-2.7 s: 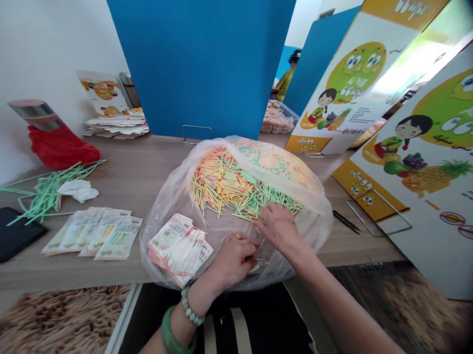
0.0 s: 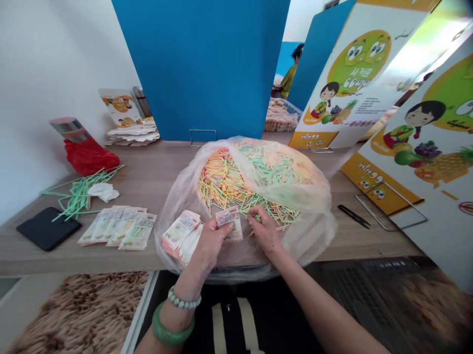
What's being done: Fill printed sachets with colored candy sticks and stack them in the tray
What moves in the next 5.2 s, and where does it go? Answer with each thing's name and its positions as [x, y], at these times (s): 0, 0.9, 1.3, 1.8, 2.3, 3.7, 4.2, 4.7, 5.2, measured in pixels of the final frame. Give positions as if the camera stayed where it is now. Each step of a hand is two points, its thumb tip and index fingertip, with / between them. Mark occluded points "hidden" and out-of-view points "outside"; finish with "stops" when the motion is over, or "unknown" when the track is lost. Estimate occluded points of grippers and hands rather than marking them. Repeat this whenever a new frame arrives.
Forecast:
printed sachet: [230, 223] [233, 238] [240, 240] [238, 247] [237, 247] [235, 236] [237, 221] [221, 240] [226, 232]
bunch of colored candy sticks: [256, 218] [262, 209] [242, 214] [241, 210] [240, 214] hidden hidden hidden hidden
left hand: [237, 222]/[234, 214] [239, 230]/[235, 232] [242, 231]/[235, 239] [244, 237]/[231, 242] [244, 237]/[232, 241] [241, 221]/[243, 226] [236, 218]/[237, 208] [230, 228]/[233, 221] [232, 234]/[232, 224]
right hand: [248, 218]/[247, 217] [262, 191]/[260, 195] [245, 196]/[242, 201] [247, 196]/[243, 200] [244, 201]/[239, 207] [235, 211]/[226, 213] [242, 219]/[242, 222] [231, 234]/[231, 236] [235, 238]/[236, 242]

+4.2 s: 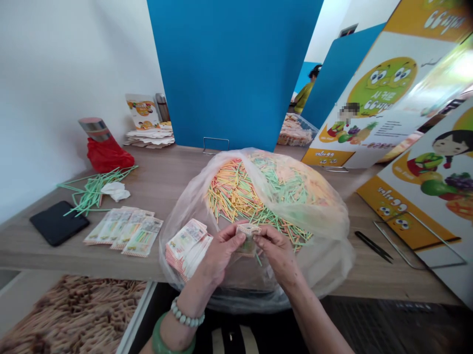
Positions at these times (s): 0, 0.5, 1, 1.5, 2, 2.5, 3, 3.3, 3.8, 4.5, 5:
printed sachet: [248, 239] [231, 259] [236, 249] [157, 235] [144, 228] [138, 224] [131, 234] stops
stack of empty printed sachets: [189, 249] [189, 249] [189, 249] [189, 249] [189, 249] [189, 249] [198, 255] [193, 249] [190, 245] stops
large clear plastic bag of candy sticks: [258, 224] [258, 224] [258, 224] [258, 224] [258, 224] [258, 224] [258, 224] [258, 224] [274, 220] [259, 209] [266, 214]
left hand: [247, 236]/[247, 225] [240, 247]/[244, 238] [241, 253]/[241, 241] [156, 227]/[159, 230] [135, 216]/[133, 216] [149, 235]/[152, 231] [185, 236]/[187, 230] [181, 240]/[176, 239] [193, 203]/[185, 194] [179, 191]/[183, 195] [175, 203]/[181, 207]
right hand: [252, 237]/[251, 240] [240, 254]/[240, 255] [244, 257]/[244, 262] [235, 262]/[233, 266] [241, 266]/[234, 272] [270, 244]/[264, 244] [222, 280]/[216, 281] [213, 265]/[208, 261] [234, 256]/[227, 263] [266, 217]/[255, 216] [292, 211]/[289, 213]

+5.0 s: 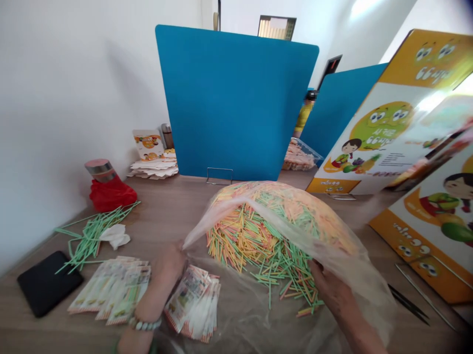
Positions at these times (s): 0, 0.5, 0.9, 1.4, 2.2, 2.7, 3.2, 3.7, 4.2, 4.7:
stack of empty printed sachets: [194, 303] [194, 303] [194, 303] [201, 304] [196, 318] [204, 335] [249, 310] [250, 352] outside [243, 340]
large clear plastic bag of candy sticks: [281, 264] [278, 270] [269, 265] [275, 273] stops
single orange candy stick: hidden hidden hidden hidden hidden [192, 286] [191, 290] [190, 293] [212, 231] hidden
left hand: [181, 249]/[186, 251] [185, 240]/[183, 240] [201, 250]/[209, 248] [187, 277]/[184, 279] [185, 310]/[187, 315] [174, 318]/[183, 313] unknown
right hand: [309, 260]/[305, 261] [305, 266]/[299, 260] [261, 246]/[260, 238] [219, 303]/[216, 306] [196, 312]/[201, 297] [208, 334]/[209, 314] [249, 302]/[248, 283] [250, 349]/[240, 329] [250, 353]/[240, 334] [242, 335]/[237, 313]

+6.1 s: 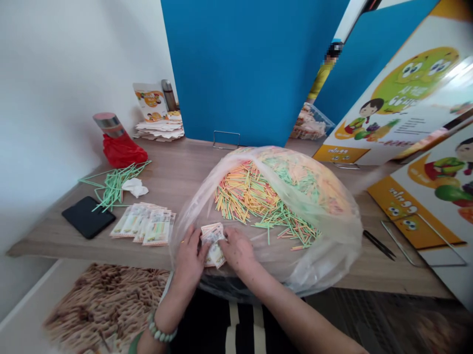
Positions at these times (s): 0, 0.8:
stack of empty printed sachets: [214, 245] [215, 255]
left hand: [208, 240]/[203, 231] [216, 227]/[220, 226]
right hand: [224, 240]/[223, 238] [226, 228]/[228, 234]

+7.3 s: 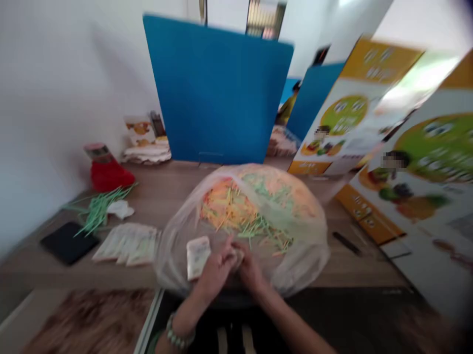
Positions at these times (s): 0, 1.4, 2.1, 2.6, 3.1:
printed sachet: [234, 258] [223, 272] [220, 275] [216, 280] [215, 264]
bunch of colored candy sticks: hidden [245, 246] [241, 241] [227, 252] [218, 253]
left hand: [238, 260]/[238, 251] [227, 263]/[227, 261] [229, 266]/[216, 276] [226, 268]/[218, 276] [217, 254]/[222, 260]

